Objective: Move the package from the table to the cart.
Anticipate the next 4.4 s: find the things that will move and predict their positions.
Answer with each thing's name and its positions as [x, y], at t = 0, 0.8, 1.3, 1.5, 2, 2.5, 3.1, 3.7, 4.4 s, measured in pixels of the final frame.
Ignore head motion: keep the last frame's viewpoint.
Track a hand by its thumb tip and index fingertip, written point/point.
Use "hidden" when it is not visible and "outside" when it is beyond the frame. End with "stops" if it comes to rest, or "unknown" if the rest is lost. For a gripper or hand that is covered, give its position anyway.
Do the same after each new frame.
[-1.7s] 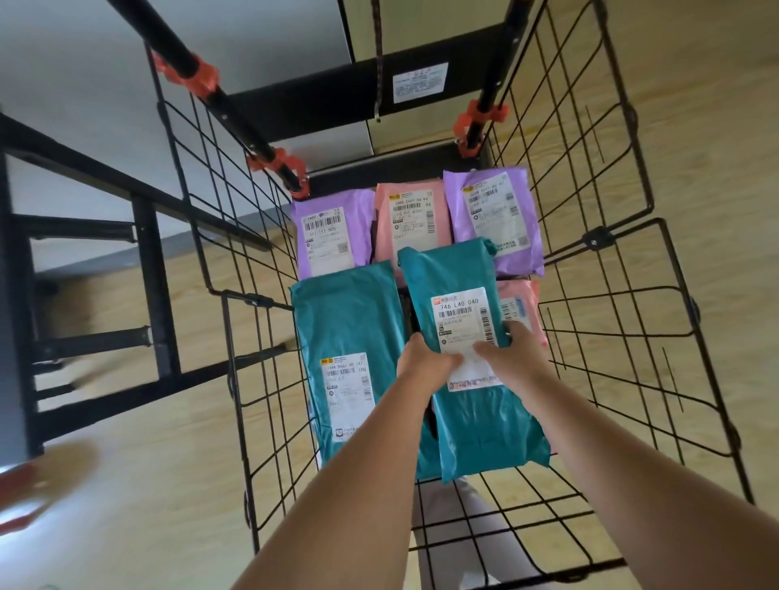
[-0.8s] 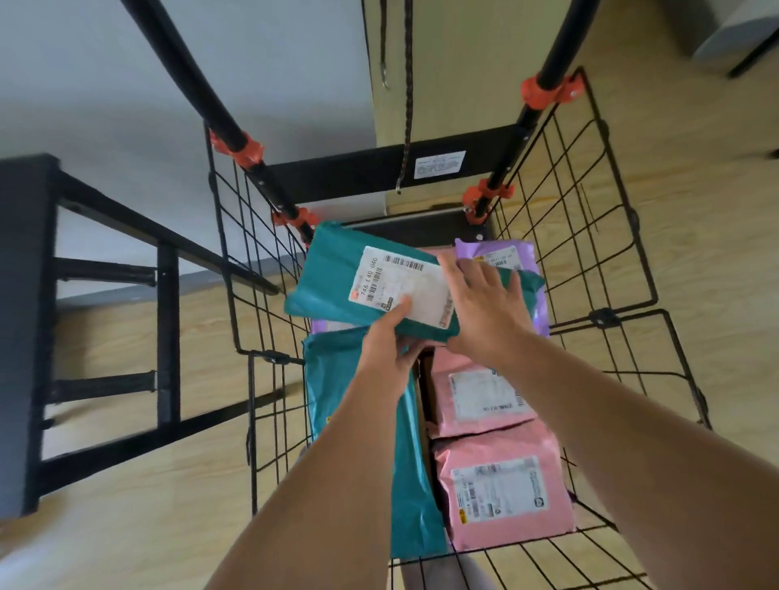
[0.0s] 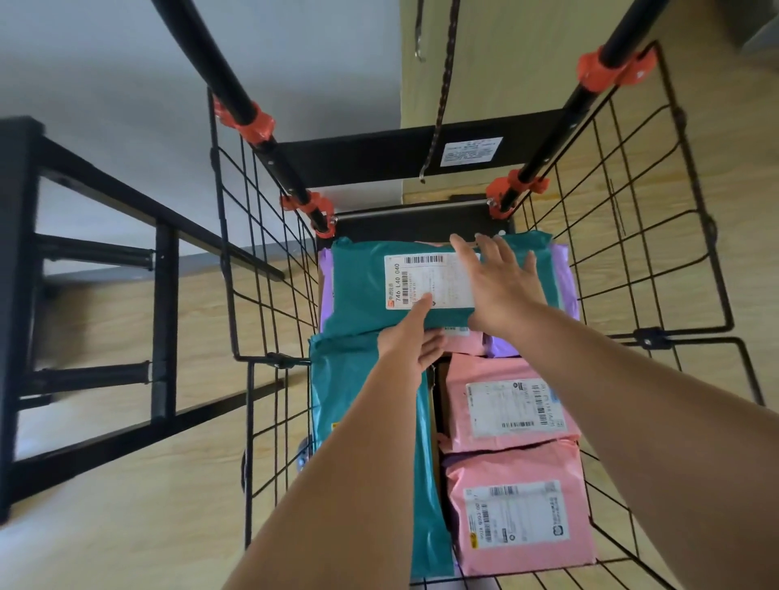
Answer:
left hand: [435, 298]/[432, 321] [356, 396]/[364, 379] [65, 520]/[100, 470] outside outside outside outside outside outside
right hand: [476, 323]/[458, 231] [443, 385]/[432, 379] [158, 498]/[162, 494] outside/[29, 568] outside outside outside outside outside

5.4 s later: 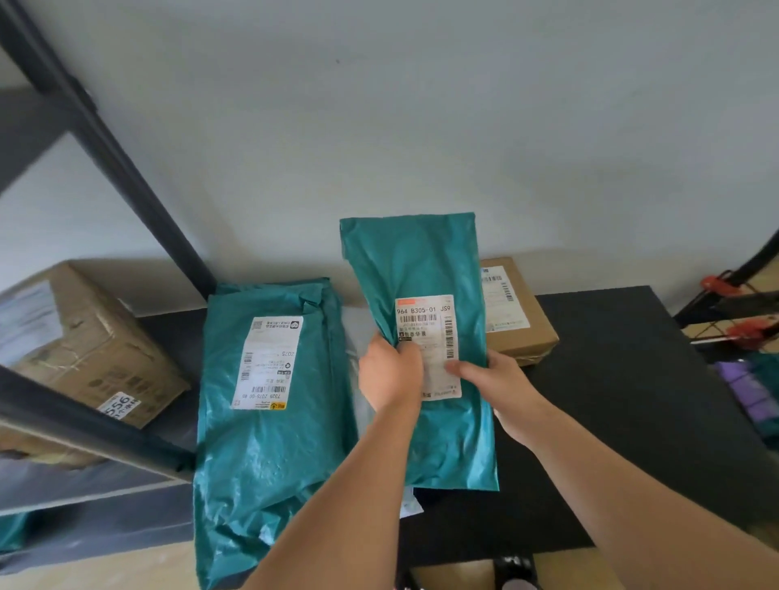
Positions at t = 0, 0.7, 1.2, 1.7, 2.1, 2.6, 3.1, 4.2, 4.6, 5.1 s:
flat teal mailer bag with red-marked label: [426, 350] [706, 435] outside outside outside outside outside outside outside outside
left hand: [397, 347]/[397, 337] [666, 396]/[647, 383] outside outside outside outside outside outside outside outside
right hand: [444, 367]/[442, 350] [725, 448]/[719, 429] outside outside outside outside outside outside outside outside

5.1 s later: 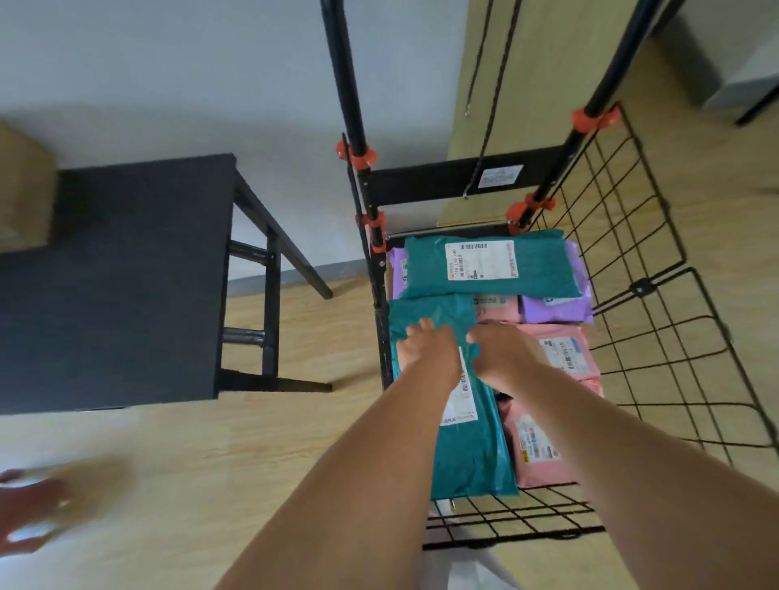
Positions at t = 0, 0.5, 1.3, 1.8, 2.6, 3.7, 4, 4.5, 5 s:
padded teal mailer bag with yellow-marked label: hidden outside outside outside outside outside outside outside [155, 401]
left hand: [436, 370]/[437, 333] [332, 342]/[335, 306] outside outside outside outside outside outside [10, 394]/[9, 323]
right hand: [488, 359]/[469, 342] [401, 332]/[391, 324] outside outside outside outside outside outside [76, 447]/[94, 428]

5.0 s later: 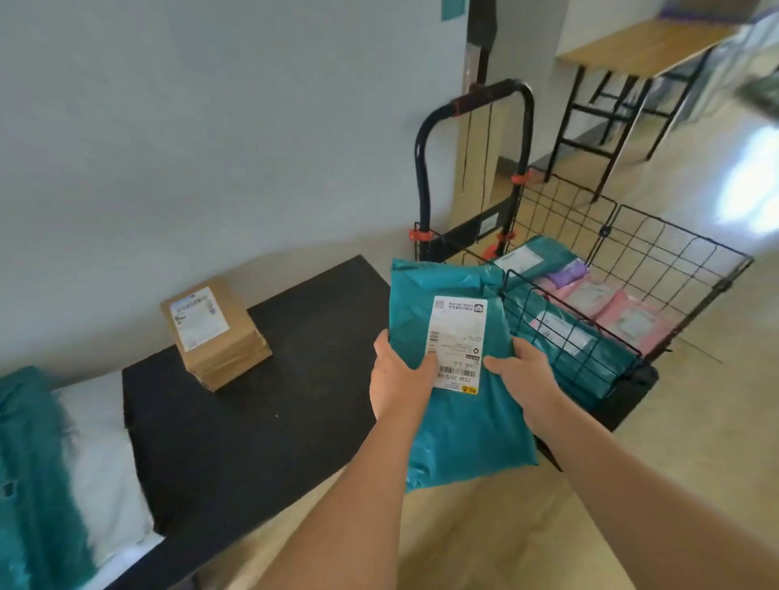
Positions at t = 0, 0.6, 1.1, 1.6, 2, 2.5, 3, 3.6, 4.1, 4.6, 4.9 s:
padded teal mailer bag with yellow-marked label: [456, 371] [582, 313] [608, 237] [577, 303] [567, 336] [568, 327] [557, 331] stops
left hand: [430, 350]/[390, 327] [558, 297]/[525, 276] [589, 238]/[561, 225] [563, 298]/[526, 297] [557, 334]/[513, 331] [562, 322]/[527, 321] [553, 281]/[542, 279] [472, 316]/[466, 305] [354, 424]/[345, 408] [236, 519]/[235, 508] [141, 519]/[140, 510]
right hand: [486, 356]/[486, 343] [613, 301]/[615, 285] [637, 229]/[648, 217] [596, 287]/[593, 281] [580, 321]/[577, 321] [571, 301]/[562, 300] [564, 257]/[560, 267] [490, 288]/[484, 295] [381, 386]/[376, 398] [263, 462]/[270, 475] [183, 462]/[190, 468]

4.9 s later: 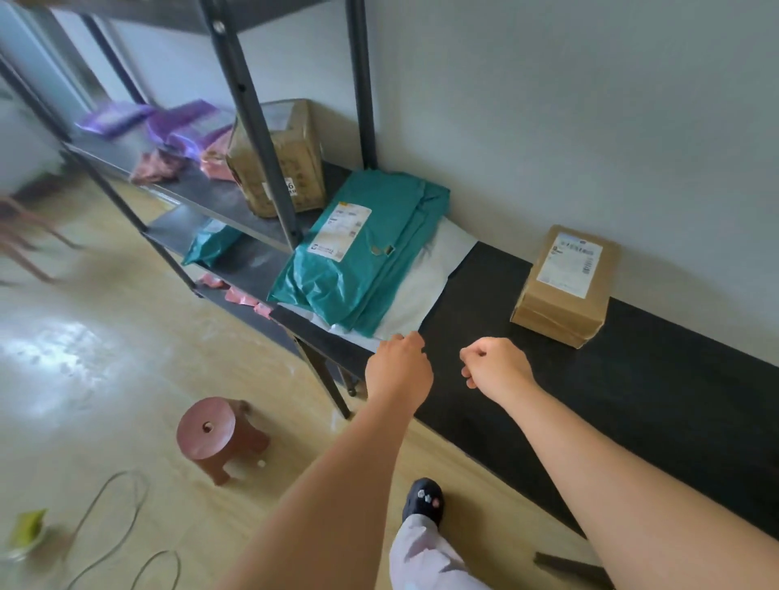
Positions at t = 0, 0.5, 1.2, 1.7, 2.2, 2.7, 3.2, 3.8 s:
long teal mailer bag with small tear: [353, 246] [353, 246] [353, 246] [357, 248] [385, 246] [503, 341] outside outside
left hand: [417, 348]/[418, 340] [377, 249]/[379, 245] [351, 212]/[341, 200] [361, 208]/[335, 189] [397, 190]/[375, 188] [519, 267]/[501, 251] [723, 508]/[678, 463] outside
right hand: [463, 347]/[459, 355] [415, 249]/[408, 255] [385, 227]/[399, 236] [383, 233]/[407, 240] [402, 229]/[424, 248] [531, 324]/[550, 348] outside outside

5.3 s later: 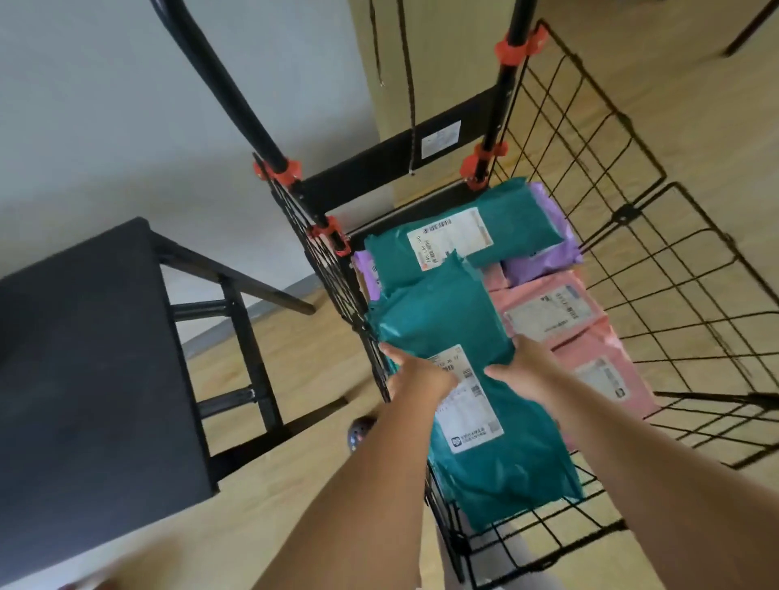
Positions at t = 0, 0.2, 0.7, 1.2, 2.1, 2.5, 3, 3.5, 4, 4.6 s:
long teal mailer bag with small tear: [472, 392] [465, 395] [462, 395] [330, 415] [330, 415] [330, 415] hidden hidden hidden hidden
left hand: [453, 380]/[380, 346] [450, 393]/[384, 334] [443, 393]/[398, 340] [421, 355]/[406, 318] [8, 553]/[15, 508] outside outside outside outside outside
right hand: [485, 368]/[499, 351] [471, 377]/[494, 355] [462, 378]/[490, 345] [453, 333]/[458, 340] [84, 474]/[104, 462] outside outside outside outside outside

